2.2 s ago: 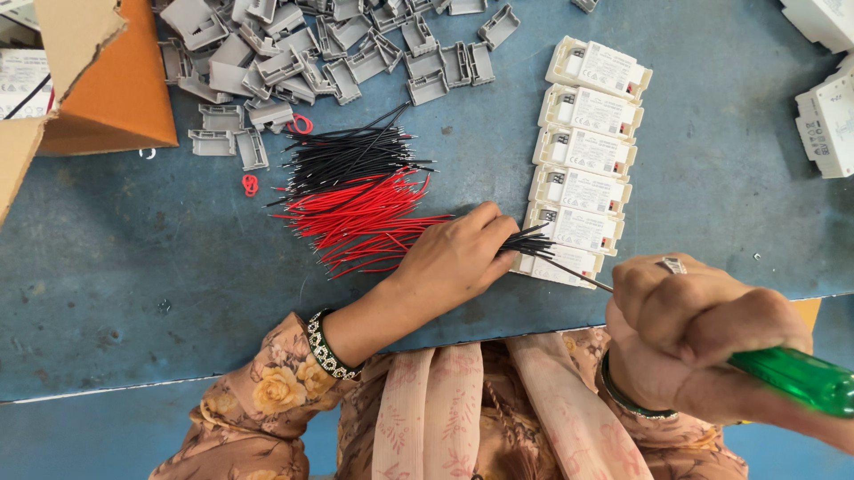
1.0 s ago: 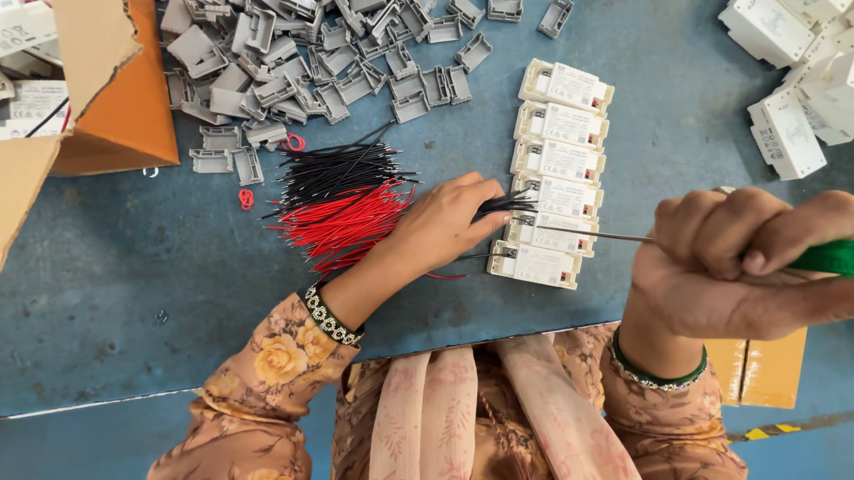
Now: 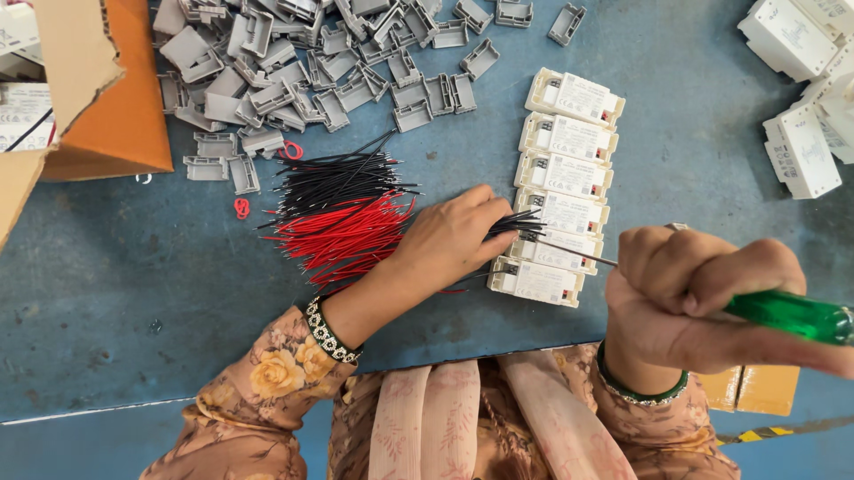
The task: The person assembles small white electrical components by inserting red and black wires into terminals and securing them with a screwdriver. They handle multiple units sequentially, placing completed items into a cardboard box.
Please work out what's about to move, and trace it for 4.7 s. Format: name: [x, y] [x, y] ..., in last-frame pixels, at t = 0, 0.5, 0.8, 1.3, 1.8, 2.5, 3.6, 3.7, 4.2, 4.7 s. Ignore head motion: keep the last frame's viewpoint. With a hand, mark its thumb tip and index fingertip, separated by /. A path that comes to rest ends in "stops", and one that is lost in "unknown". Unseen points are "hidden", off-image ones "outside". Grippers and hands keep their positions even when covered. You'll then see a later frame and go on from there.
green-handled screwdriver: [774, 313] [771, 324] [773, 326] outside [828, 197] [805, 222] [765, 237] [764, 237] outside [831, 95]
small bunch of black wires: [511, 224] [518, 229] [520, 228] [491, 142] [517, 175] [516, 174] [523, 176] [521, 176] [508, 143] [514, 128]
left hand: [513, 239]/[500, 220] [515, 242]/[503, 221] [518, 241]/[503, 221] [495, 159]/[481, 144] [516, 190]/[512, 166] [517, 192]/[506, 169] [523, 191]/[509, 168] [522, 192]/[509, 168] [515, 153]/[502, 136] [516, 145]/[506, 119]
right hand: outside/[702, 301] [853, 375]/[705, 308] [851, 374]/[706, 308] outside/[795, 245] outside/[765, 197] outside/[734, 219] outside/[696, 236] outside/[698, 235] outside/[797, 176] outside/[755, 119]

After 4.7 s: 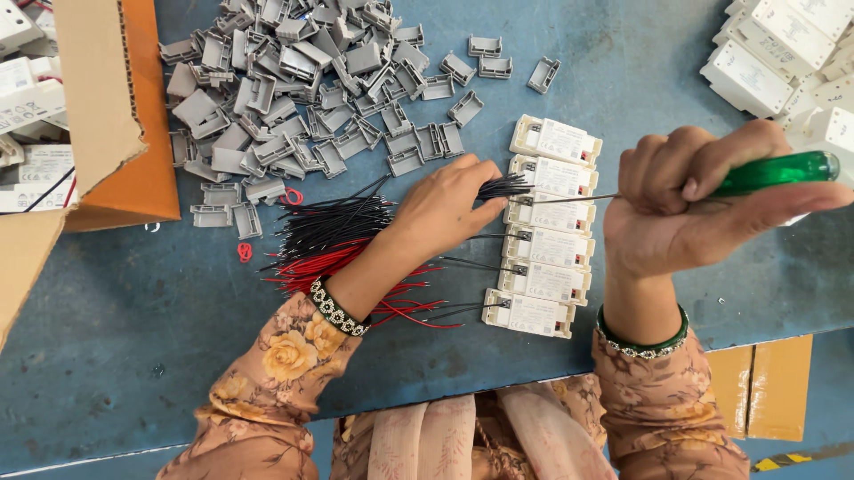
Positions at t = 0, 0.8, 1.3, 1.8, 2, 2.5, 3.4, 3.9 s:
green-handled screwdriver: [761, 173] [733, 185] [741, 179] outside [837, 17] [766, 12] [739, 24] [720, 24]
small bunch of black wires: [499, 188] [500, 192] [502, 191] [486, 133] [475, 142] [518, 115] [497, 128] [498, 129]
left hand: [501, 204]/[491, 180] [501, 207]/[490, 188] [506, 206]/[493, 187] [499, 148]/[476, 136] [494, 166]/[475, 149] [514, 119]/[508, 107] [498, 148]/[490, 136] [496, 148]/[489, 141]
right hand: [829, 217]/[704, 189] [786, 224]/[677, 197] [804, 215]/[691, 188] outside/[792, 68] outside/[753, 68] outside/[704, 69] [823, 27]/[688, 73] [799, 29]/[672, 74]

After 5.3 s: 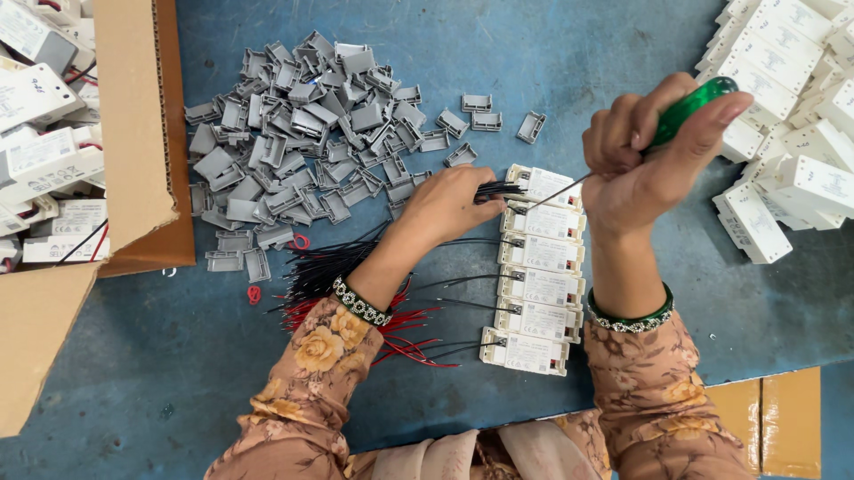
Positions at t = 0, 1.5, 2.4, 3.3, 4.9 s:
green-handled screwdriver: [683, 111] [682, 117] [666, 124] [753, 102] [697, 72]
small bunch of black wires: [494, 191] [495, 192] [499, 193] [488, 171] [497, 140]
left hand: [502, 205]/[488, 194] [502, 204]/[490, 192] [504, 205]/[497, 190] [498, 177]/[483, 171] [507, 153]/[497, 137]
right hand: [748, 121]/[647, 151] [744, 128]/[646, 156] [718, 131]/[630, 163] [819, 118]/[702, 127] [756, 81]/[659, 106]

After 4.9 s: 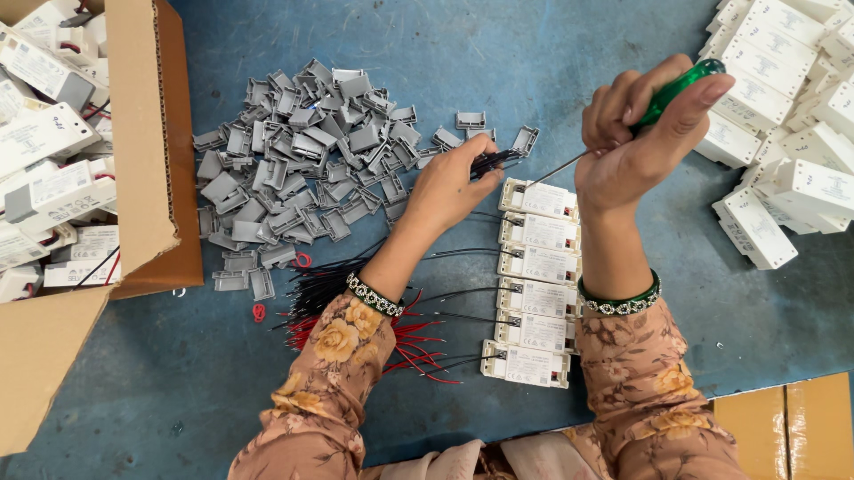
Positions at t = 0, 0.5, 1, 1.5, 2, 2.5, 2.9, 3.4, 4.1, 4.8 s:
green-handled screwdriver: [670, 95] [665, 96] [657, 97] [648, 100] [728, 109] [853, 151] outside outside outside [654, 378]
small bunch of black wires: [490, 161] [488, 163] [491, 167] [495, 170] [494, 169] [487, 151] [479, 105] [473, 220] [349, 290] hidden
left hand: [500, 173]/[490, 159] [496, 176]/[487, 172] [499, 180]/[489, 175] [504, 183]/[491, 176] [503, 181]/[489, 176] [493, 154]/[486, 159] [487, 113]/[495, 108] [474, 233]/[471, 230] [350, 298]/[344, 277] [267, 457]/[249, 450]
right hand: [724, 103]/[638, 127] [720, 103]/[634, 128] [703, 108]/[623, 132] [686, 113]/[614, 135] [777, 124]/[675, 131] outside/[764, 206] outside outside outside [642, 373]/[646, 373]

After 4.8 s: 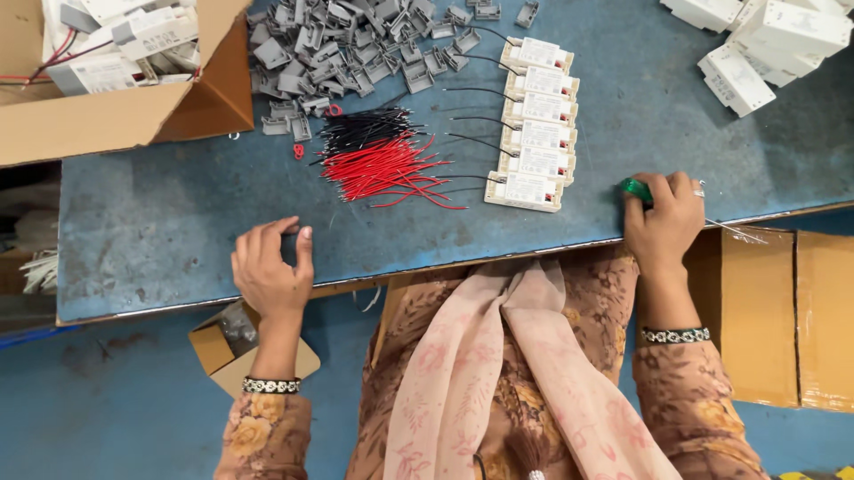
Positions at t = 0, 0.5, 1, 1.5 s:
left hand: [307, 228]/[294, 221] [300, 223]/[296, 219] [284, 221]/[284, 215] [281, 224]/[282, 218]
right hand: [630, 190]/[634, 188] [630, 187]/[634, 190] [623, 187]/[627, 191] [612, 179]/[624, 177]

